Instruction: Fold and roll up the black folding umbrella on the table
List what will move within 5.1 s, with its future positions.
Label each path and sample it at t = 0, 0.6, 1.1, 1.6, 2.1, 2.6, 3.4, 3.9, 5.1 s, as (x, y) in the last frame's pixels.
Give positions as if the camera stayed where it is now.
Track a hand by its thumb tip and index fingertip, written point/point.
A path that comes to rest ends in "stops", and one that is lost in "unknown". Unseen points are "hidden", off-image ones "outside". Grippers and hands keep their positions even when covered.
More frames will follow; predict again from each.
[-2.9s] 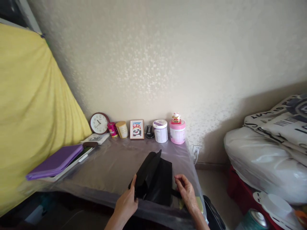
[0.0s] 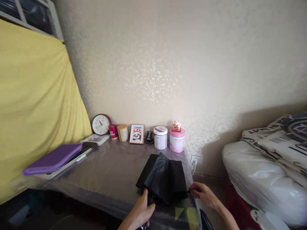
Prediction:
black folding umbrella: (162, 179) (164, 184) (163, 188) (165, 189) (164, 189) (165, 188) (166, 191) (166, 189) (167, 187)
left hand: (155, 202)/(150, 188) (147, 210)/(148, 191) (148, 214)/(148, 193) (147, 214)/(148, 193) (146, 215)/(151, 190) (146, 216)/(155, 193) (148, 218)/(154, 191) (148, 217)/(154, 192) (155, 211)/(150, 190)
right hand: (192, 192)/(191, 193) (191, 174)/(188, 173) (162, 168)/(156, 167) (162, 167)/(156, 165) (157, 162)/(156, 164) (159, 173)/(157, 174) (165, 160)/(164, 161) (156, 176)/(154, 178) (185, 178)/(186, 177)

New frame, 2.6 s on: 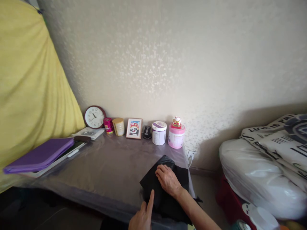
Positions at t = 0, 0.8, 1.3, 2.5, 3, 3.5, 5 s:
left hand: (144, 217)/(153, 192) (146, 218)/(152, 190) (146, 217)/(152, 191) (153, 211)/(148, 189) (153, 212)/(147, 189) (153, 212)/(147, 193) (152, 209)/(150, 190)
right hand: (157, 173)/(155, 173) (164, 158)/(162, 158) (154, 175)/(153, 176) (185, 178)/(185, 175) (171, 175)/(169, 172) (153, 169)/(157, 164) (151, 181)/(146, 182)

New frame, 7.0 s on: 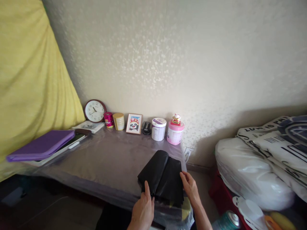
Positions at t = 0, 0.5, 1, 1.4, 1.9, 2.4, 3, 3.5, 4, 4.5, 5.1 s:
left hand: (151, 197)/(146, 182) (151, 197)/(146, 183) (151, 197)/(146, 182) (150, 197)/(146, 183) (150, 198)/(146, 183) (152, 200)/(153, 180) (151, 196)/(149, 181) (151, 196)/(148, 179) (151, 196)/(148, 179) stops
right hand: (181, 173)/(180, 173) (177, 168)/(175, 173) (173, 162)/(172, 163) (160, 155)/(159, 154) (154, 159)/(157, 156) (152, 159)/(154, 156) (152, 175)/(148, 172) (156, 154)/(154, 155) (162, 156)/(161, 152) (181, 171)/(178, 171) (177, 165)/(176, 166)

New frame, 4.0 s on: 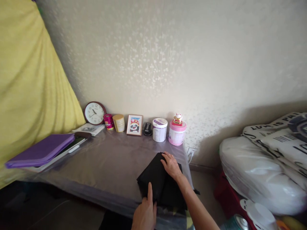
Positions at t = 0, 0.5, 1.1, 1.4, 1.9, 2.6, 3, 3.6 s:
right hand: (164, 158)/(163, 154) (184, 174)/(181, 174) (180, 168)/(178, 169) (180, 166)/(178, 170) (163, 156)/(163, 154) (153, 159)/(157, 155) (151, 159)/(153, 157) (153, 177)/(148, 173)

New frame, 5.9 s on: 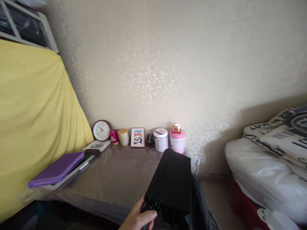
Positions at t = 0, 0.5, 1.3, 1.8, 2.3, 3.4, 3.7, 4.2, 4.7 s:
black folding umbrella: (169, 183) (164, 187) (169, 188) (169, 187) (168, 187) stops
left hand: (157, 209)/(158, 203) (157, 209)/(155, 209) (156, 209)/(149, 201) (158, 210)/(151, 199) (157, 211)/(151, 198) (159, 214)/(157, 190) (157, 214)/(156, 194) (157, 214)/(154, 192) (157, 213)/(153, 193)

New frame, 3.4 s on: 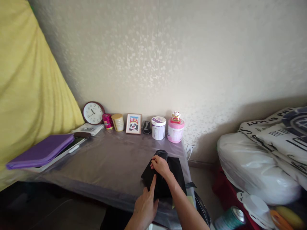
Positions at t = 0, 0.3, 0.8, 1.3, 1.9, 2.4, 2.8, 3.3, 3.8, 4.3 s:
left hand: (154, 199)/(154, 177) (152, 198)/(152, 180) (152, 198)/(150, 178) (153, 197)/(149, 179) (154, 197)/(149, 179) (153, 197)/(148, 180) (153, 198)/(148, 182) (152, 198)/(148, 181) (153, 201)/(147, 180) (152, 201)/(156, 177)
right hand: (153, 161)/(151, 160) (151, 169)/(147, 170) (158, 157)/(155, 155) (153, 168)/(151, 169) (182, 160)/(181, 159) (177, 172)/(177, 172) (169, 165)/(168, 163) (155, 160)/(157, 156) stops

